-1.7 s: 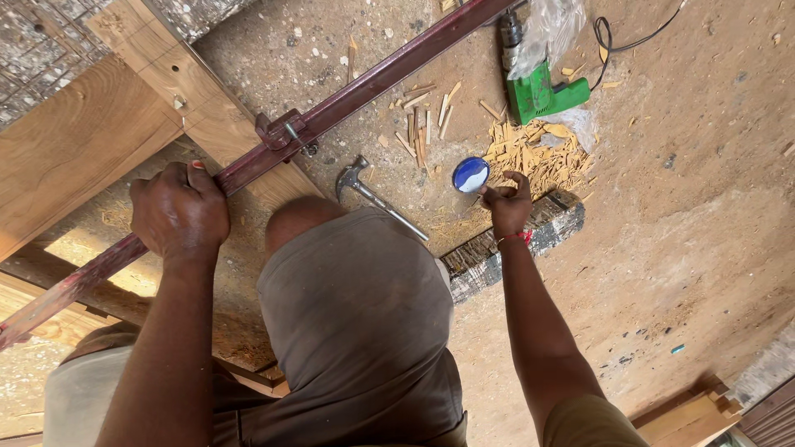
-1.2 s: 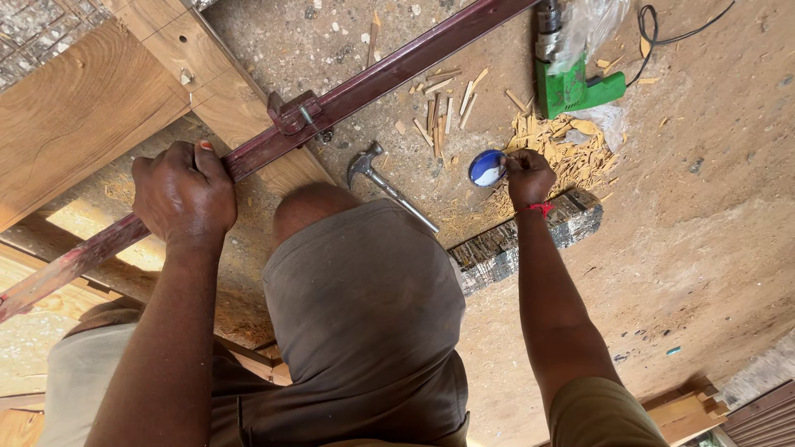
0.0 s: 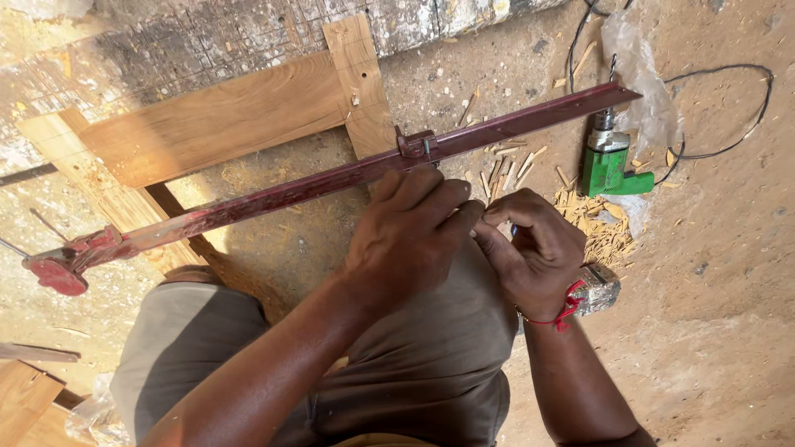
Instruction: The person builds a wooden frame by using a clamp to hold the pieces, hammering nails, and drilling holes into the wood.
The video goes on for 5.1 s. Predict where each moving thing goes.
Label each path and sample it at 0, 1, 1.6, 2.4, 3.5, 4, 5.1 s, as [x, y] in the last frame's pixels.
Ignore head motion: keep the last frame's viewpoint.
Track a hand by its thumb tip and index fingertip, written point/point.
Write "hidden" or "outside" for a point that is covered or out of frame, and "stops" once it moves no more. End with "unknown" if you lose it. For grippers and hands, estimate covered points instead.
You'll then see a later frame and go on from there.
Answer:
steel claw hammer: hidden hidden [159, 142] [74, 238] [196, 215] [153, 168] [152, 125]
small wooden peg: [477, 228] outside outside [11, 215] [35, 194] stops
left hand: [461, 232]/[474, 206] outside outside outside outside [4, 235]/outside outside
right hand: [483, 222]/[498, 211] [470, 244]/[476, 241] [120, 232]/[141, 211] outside/[1, 242] [45, 249]/[82, 233] [93, 232]/[108, 207] [82, 194]/[102, 177]

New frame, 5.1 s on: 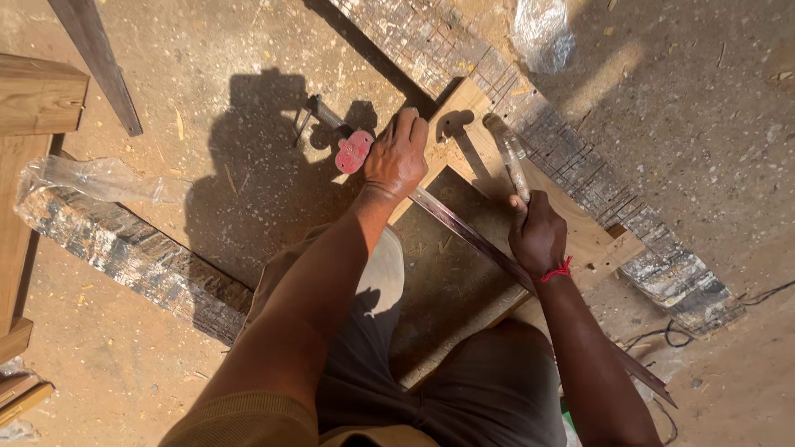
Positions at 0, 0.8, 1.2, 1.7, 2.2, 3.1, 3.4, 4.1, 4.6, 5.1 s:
steel claw hammer: [513, 165] [529, 213] stops
small wooden peg: hidden hidden hidden [558, 326] [551, 330] [506, 374] [505, 372] [508, 371] [551, 386] [580, 305]
left hand: [414, 148]/[418, 132] [367, 123]/[365, 121] [405, 168]/[415, 158] [484, 235]/[499, 232] [481, 238]/[491, 238] [476, 246]/[487, 249] [474, 248]/[485, 249] [468, 242]/[476, 241] [506, 259]/[516, 258] [599, 331]/[617, 319]
right hand: [511, 207]/[525, 208] [604, 380]/[605, 378] [577, 344]/[578, 344] [572, 338]/[575, 338] [566, 339]/[571, 341] [515, 381]/[514, 384] [510, 375]/[515, 384] [515, 372]/[515, 378] [563, 393]/[563, 390] [600, 322]/[624, 313]

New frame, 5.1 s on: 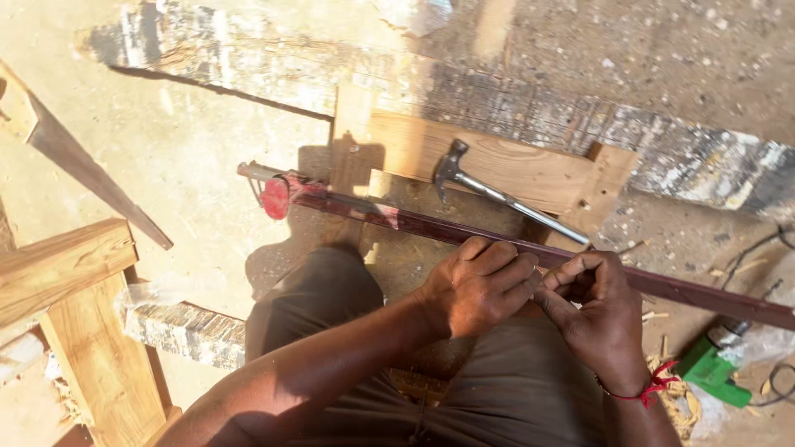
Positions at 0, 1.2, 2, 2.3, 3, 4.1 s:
steel claw hammer: [497, 196] [478, 220] [414, 247] [457, 206] [452, 178] [443, 200]
small wooden peg: [538, 273] [313, 160] [309, 175] [301, 182] stops
left hand: [518, 293]/[532, 273] [284, 163]/[280, 147] [265, 190]/[264, 166] [232, 204]/[231, 186] [255, 208]/[251, 200] [259, 203]/[257, 196]
right hand: [535, 283]/[559, 265] [449, 250]/[464, 239] [350, 241]/[362, 230] [365, 251]/[378, 249] [363, 236]/[382, 231] [361, 238]/[379, 235]

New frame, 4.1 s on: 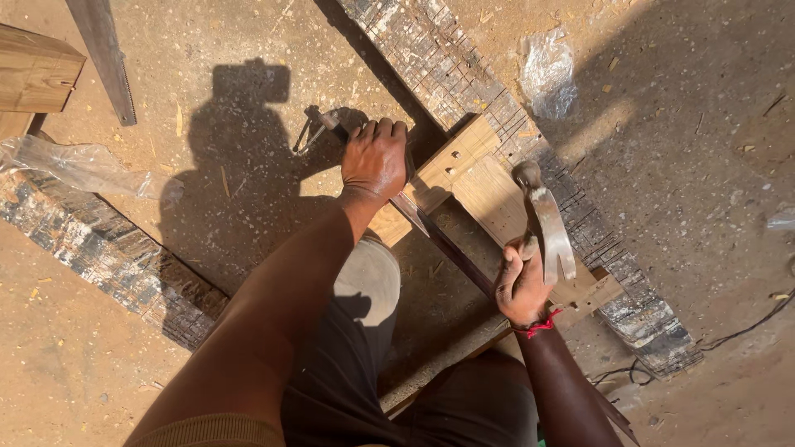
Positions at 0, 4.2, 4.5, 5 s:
steel claw hammer: [540, 230] [481, 171] [481, 171] [489, 194]
small wooden peg: hidden [579, 398] [634, 335] [652, 228]
right hand: [501, 243]/[509, 245] [581, 408]/[585, 404] [644, 353]/[663, 359] [591, 267]/[610, 261]

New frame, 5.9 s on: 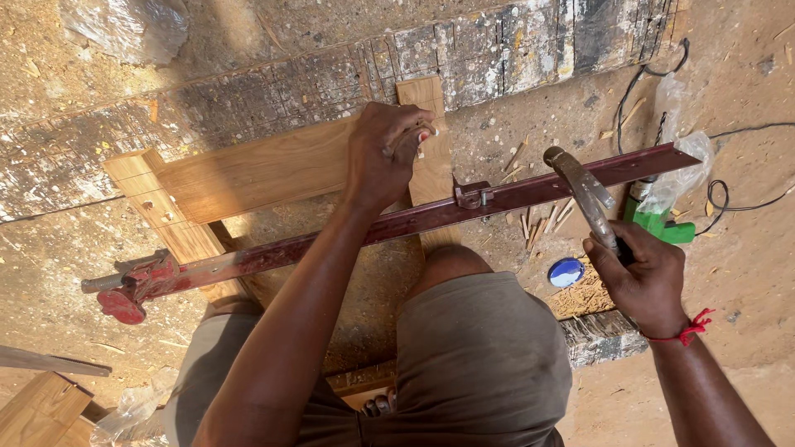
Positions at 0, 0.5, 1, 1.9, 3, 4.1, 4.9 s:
steel claw hammer: [594, 214] [537, 210] [527, 204] [504, 182] [505, 140] [506, 124] [654, 187]
left hand: [422, 132]/[428, 117] [428, 137]/[435, 119] [431, 145]/[435, 124] [424, 157]/[427, 137] [386, 209]/[379, 206] stops
right hand: [586, 242]/[595, 228] [536, 241]/[541, 225] [526, 235]/[529, 217] [497, 212]/[509, 208] [542, 175]/[543, 157] [549, 161]/[548, 153] [576, 182]/[575, 173]

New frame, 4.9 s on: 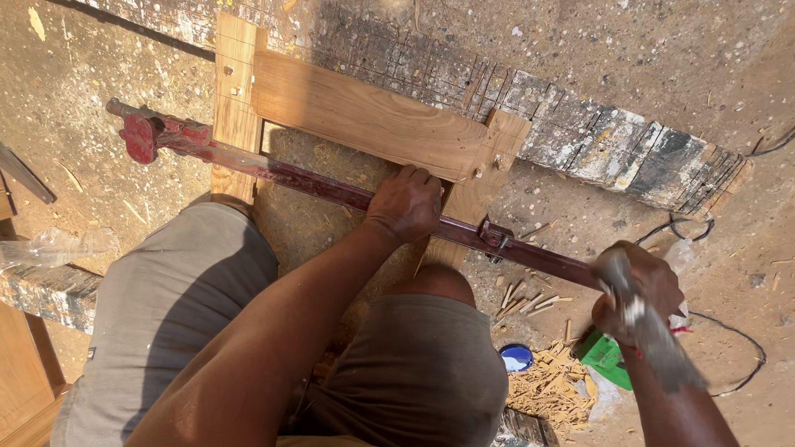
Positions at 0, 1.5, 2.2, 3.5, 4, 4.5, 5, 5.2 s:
steel claw hammer: [636, 313] [632, 284] [596, 242] hidden hidden hidden hidden hidden
long red bar clamp: [385, 207] [385, 207] [385, 207] [304, 198] [281, 180] [286, 182] [308, 188] [301, 183]
left hand: [433, 200]/[430, 194] [432, 202]/[429, 197] [430, 198]/[426, 194] [80, 141]/[102, 169] [14, 67]/[18, 99] [51, 96]/[80, 99] [108, 103]/[115, 99] [93, 109]/[97, 103]
right hand: [594, 264]/[595, 258] [596, 274]/[589, 267] [579, 263]/[578, 257] [294, 197]/[296, 180] [293, 196]/[293, 175] [292, 201]/[294, 172] [290, 198]/[293, 176] [280, 193]/[289, 175]

